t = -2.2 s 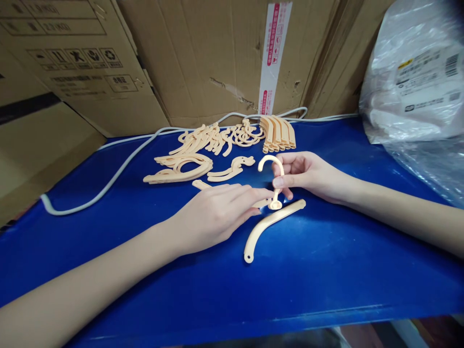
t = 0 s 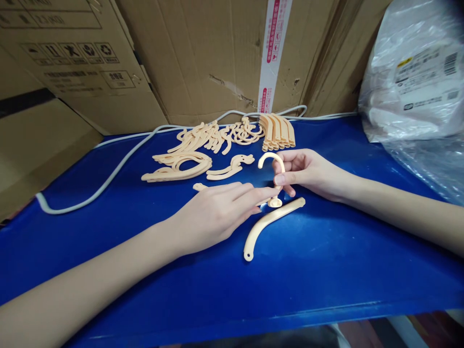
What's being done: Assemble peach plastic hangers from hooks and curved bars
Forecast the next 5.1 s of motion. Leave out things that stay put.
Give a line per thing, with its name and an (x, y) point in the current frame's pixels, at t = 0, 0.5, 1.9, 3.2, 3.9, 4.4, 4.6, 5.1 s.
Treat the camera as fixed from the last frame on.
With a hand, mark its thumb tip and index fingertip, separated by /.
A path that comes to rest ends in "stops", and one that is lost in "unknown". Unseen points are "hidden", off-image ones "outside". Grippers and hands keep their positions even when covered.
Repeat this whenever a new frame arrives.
peach plastic hanger hook: (282, 169) (281, 170) (278, 175) (275, 178) (277, 174) stops
right hand: (272, 186)/(280, 177) (271, 187)/(280, 178) (269, 191)/(278, 184) (267, 194)/(274, 185) (270, 195)/(276, 184) (269, 192)/(278, 184) (268, 193)/(277, 184) (267, 188)/(275, 182)

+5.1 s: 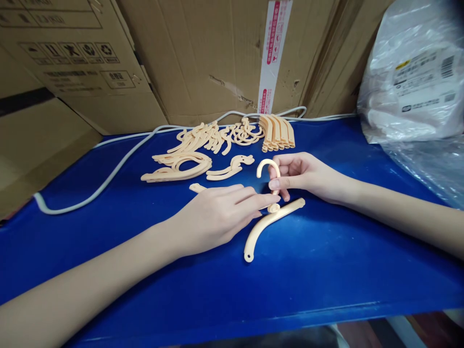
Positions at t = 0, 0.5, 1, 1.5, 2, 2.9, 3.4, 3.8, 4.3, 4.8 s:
peach plastic hanger hook: (278, 174) (278, 176) (276, 178) (277, 179) (278, 178) (273, 184) (281, 177) stops
peach curved hanger bar: (198, 189) (198, 188) (199, 190) (199, 188) (197, 189) (193, 193) (191, 193) (189, 192) (192, 190) (195, 193)
right hand: (267, 189)/(276, 182) (267, 190)/(276, 184) (265, 193)/(274, 186) (267, 195)/(275, 187) (268, 195)/(276, 187) (265, 201)/(274, 192) (272, 195)/(274, 180) (274, 192)/(269, 177) (273, 191)/(270, 179) (276, 194)/(273, 180)

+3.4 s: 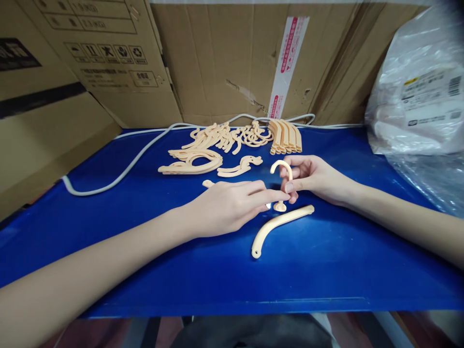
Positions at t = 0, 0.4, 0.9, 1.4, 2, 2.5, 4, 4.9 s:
peach plastic hanger hook: (290, 175) (289, 174) (288, 173) (289, 173) (288, 180) (286, 180) (294, 158) (289, 165)
peach curved hanger bar: (209, 184) (208, 183) (210, 181) (214, 183) (218, 188) (222, 187) (257, 184) (218, 176)
left hand: (265, 209)/(284, 199) (264, 206)/(283, 195) (267, 206)/(283, 196) (270, 208)/(290, 199) (275, 218)/(301, 207) (273, 216)/(301, 206) (263, 191)/(271, 180) (268, 205)/(284, 193)
right hand: (281, 191)/(283, 178) (283, 188)/(278, 175) (282, 188)/(279, 177) (284, 190)/(282, 178) (288, 194)/(283, 182) (286, 191)/(278, 181) (285, 168)/(281, 158) (284, 174)/(282, 166)

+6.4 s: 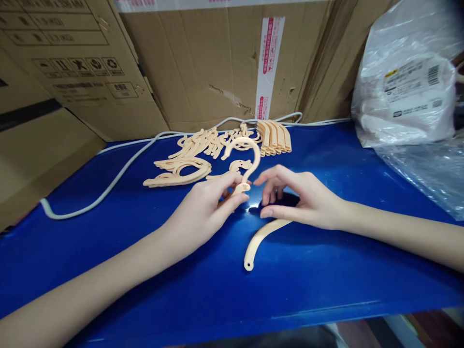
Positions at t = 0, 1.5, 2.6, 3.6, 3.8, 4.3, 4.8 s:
peach plastic hanger hook: (257, 159) (241, 166) (244, 166) (251, 174) (253, 173) (255, 176) (256, 178)
peach curved hanger bar: (231, 195) (217, 216) (217, 217) (218, 221) (219, 222) stops
peach curved hanger bar: (269, 228) (259, 214) (261, 200) (262, 199) (262, 202) (262, 204) (264, 206)
left hand: (250, 196)/(248, 195) (245, 189)/(251, 188) (247, 186)/(255, 188) (250, 194)/(259, 196) (251, 198)/(258, 199) (255, 201)/(254, 204) (255, 203)/(251, 206)
right hand: (263, 220)/(259, 194) (263, 210)/(254, 205) (259, 211)/(279, 211) (260, 207)/(266, 205) (260, 209)/(265, 205) (260, 212)/(264, 206) (260, 215)/(261, 208)

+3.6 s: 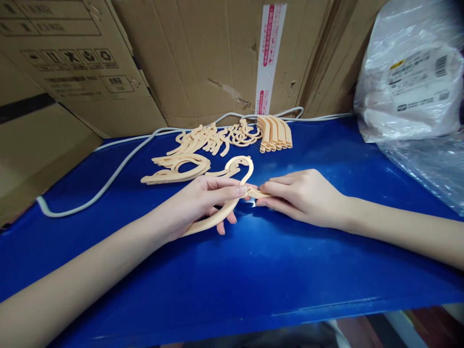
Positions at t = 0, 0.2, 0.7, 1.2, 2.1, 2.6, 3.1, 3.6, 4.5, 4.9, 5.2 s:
peach plastic hanger hook: (251, 169) (253, 168) (255, 171) (256, 173) (257, 173) (258, 174) (258, 173) (259, 174) (261, 176) stops
peach curved hanger bar: (217, 218) (217, 220) (218, 221) (219, 222) (220, 221) (220, 221) (221, 221) (223, 222) (224, 223) stops
peach curved hanger bar: (262, 195) (262, 198) (262, 201) (264, 203) (263, 205) stops
left hand: (249, 190)/(259, 193) (250, 194)/(258, 196) (255, 197)/(254, 200) (255, 200)/(251, 203) (254, 202)/(252, 205) (255, 203)/(252, 205) (256, 202)/(252, 205) (264, 204)/(253, 208) (264, 208)/(254, 211) stops
right hand: (260, 204)/(266, 202) (260, 206)/(265, 202) (260, 208)/(264, 203) (260, 212)/(261, 205) (261, 213)/(259, 205) stops

